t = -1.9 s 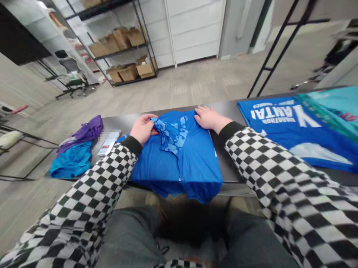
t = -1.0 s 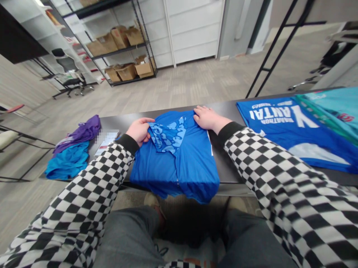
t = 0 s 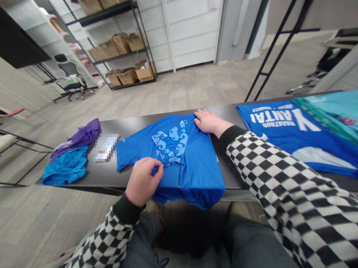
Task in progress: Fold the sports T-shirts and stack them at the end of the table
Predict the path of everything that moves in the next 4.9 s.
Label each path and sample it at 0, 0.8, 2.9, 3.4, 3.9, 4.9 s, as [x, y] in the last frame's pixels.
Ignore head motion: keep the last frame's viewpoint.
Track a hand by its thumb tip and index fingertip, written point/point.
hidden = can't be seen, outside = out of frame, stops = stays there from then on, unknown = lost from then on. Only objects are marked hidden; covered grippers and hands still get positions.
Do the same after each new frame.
royal blue Yantai Marathon T-shirt: [182, 158] [181, 159] hidden [197, 163] [193, 161] [191, 159]
left hand: [161, 165]/[162, 168] [164, 155]/[160, 142] unknown
right hand: [194, 119]/[193, 114] [195, 119]/[194, 113] [195, 119]/[193, 115] [195, 122]/[193, 114] [203, 104]/[203, 112] [204, 125]/[206, 127]

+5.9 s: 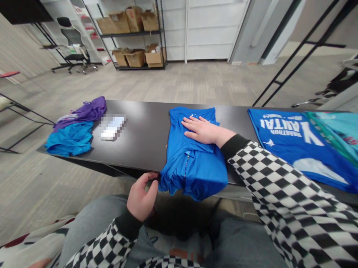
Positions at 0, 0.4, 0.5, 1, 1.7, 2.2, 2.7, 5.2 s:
left hand: [158, 180]/[159, 176] [168, 180]/[164, 185] [160, 178]/[157, 184] [183, 260]/[176, 255] [187, 180]/[186, 187] [188, 177]/[185, 183] [203, 186]/[200, 195] unknown
right hand: [185, 134]/[180, 123] [185, 134]/[179, 123] [185, 134]/[179, 123] [184, 134]/[179, 123] [185, 134]/[179, 123] [184, 134]/[179, 123] [184, 134]/[180, 123] [233, 165]/[224, 160]

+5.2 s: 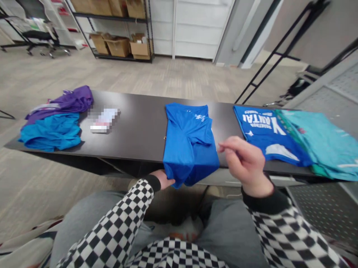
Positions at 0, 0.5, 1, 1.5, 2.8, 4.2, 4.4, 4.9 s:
royal blue Yantai Marathon T-shirt: hidden [186, 151] [187, 151] [187, 158] [193, 162] [189, 142] stops
right hand: [226, 150]/[219, 147] [194, 184]/[196, 179] [184, 190]/[188, 188] [189, 192]/[192, 196] [238, 194]/[231, 187] [209, 108]/[210, 105] [214, 108]/[213, 101] [212, 169]/[199, 160]

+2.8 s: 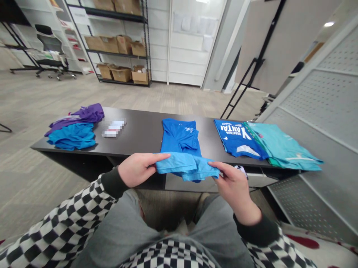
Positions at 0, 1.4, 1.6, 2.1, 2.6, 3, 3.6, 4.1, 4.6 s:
royal blue Yantai Marathon T-shirt: [182, 151] [181, 146] [182, 142] [182, 140] [217, 139] [268, 153] [248, 136] [237, 145] [237, 145]
left hand: [155, 168]/[168, 158] [166, 118]/[165, 115] [169, 124]/[171, 119] [163, 161]/[174, 157] [198, 126]/[204, 126] [267, 96]/[257, 102] [245, 101]/[243, 104] [222, 116]/[221, 111] [243, 149]/[234, 135]
right hand: [213, 171]/[207, 165] [196, 121]/[197, 119] [198, 119]/[197, 115] [199, 164]/[189, 157] [245, 137]/[244, 136] [323, 107]/[317, 109] [266, 103]/[265, 106] [240, 121]/[243, 115] [222, 128]/[224, 123]

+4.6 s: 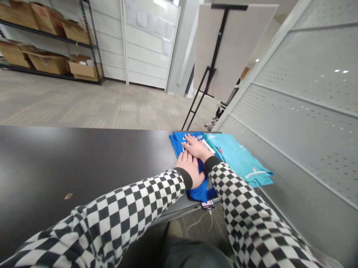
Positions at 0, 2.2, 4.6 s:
left hand: [205, 172]/[195, 153] outside unknown
right hand: [182, 143]/[184, 136] [120, 139]/[125, 125] [146, 125]/[149, 122]

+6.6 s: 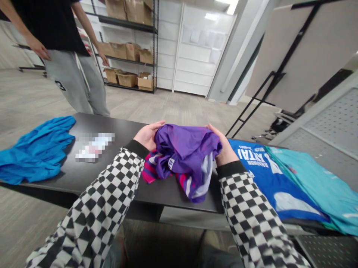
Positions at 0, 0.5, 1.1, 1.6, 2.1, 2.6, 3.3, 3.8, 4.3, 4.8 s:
purple and pink T-shirt: [182, 156] [181, 158] [177, 152] [171, 169] [169, 169] [171, 168] [171, 168] [171, 166] [174, 158] [176, 156]
left hand: [163, 125]/[163, 123] [173, 151]/[173, 143] [177, 146]/[180, 137] [180, 139]/[181, 133] [168, 136]/[168, 134] [176, 142]/[175, 139] [179, 139]/[173, 144] [177, 137]/[170, 142] [165, 121]/[165, 127] [158, 113]/[159, 124]
right hand: [206, 125]/[204, 129] [188, 144]/[189, 143] [198, 136]/[197, 141] [192, 139]/[194, 136] [189, 149]/[193, 153] [198, 133]/[197, 141] [199, 137]/[201, 139] [199, 136]/[198, 133] [205, 129]/[205, 131] [216, 120]/[209, 129]

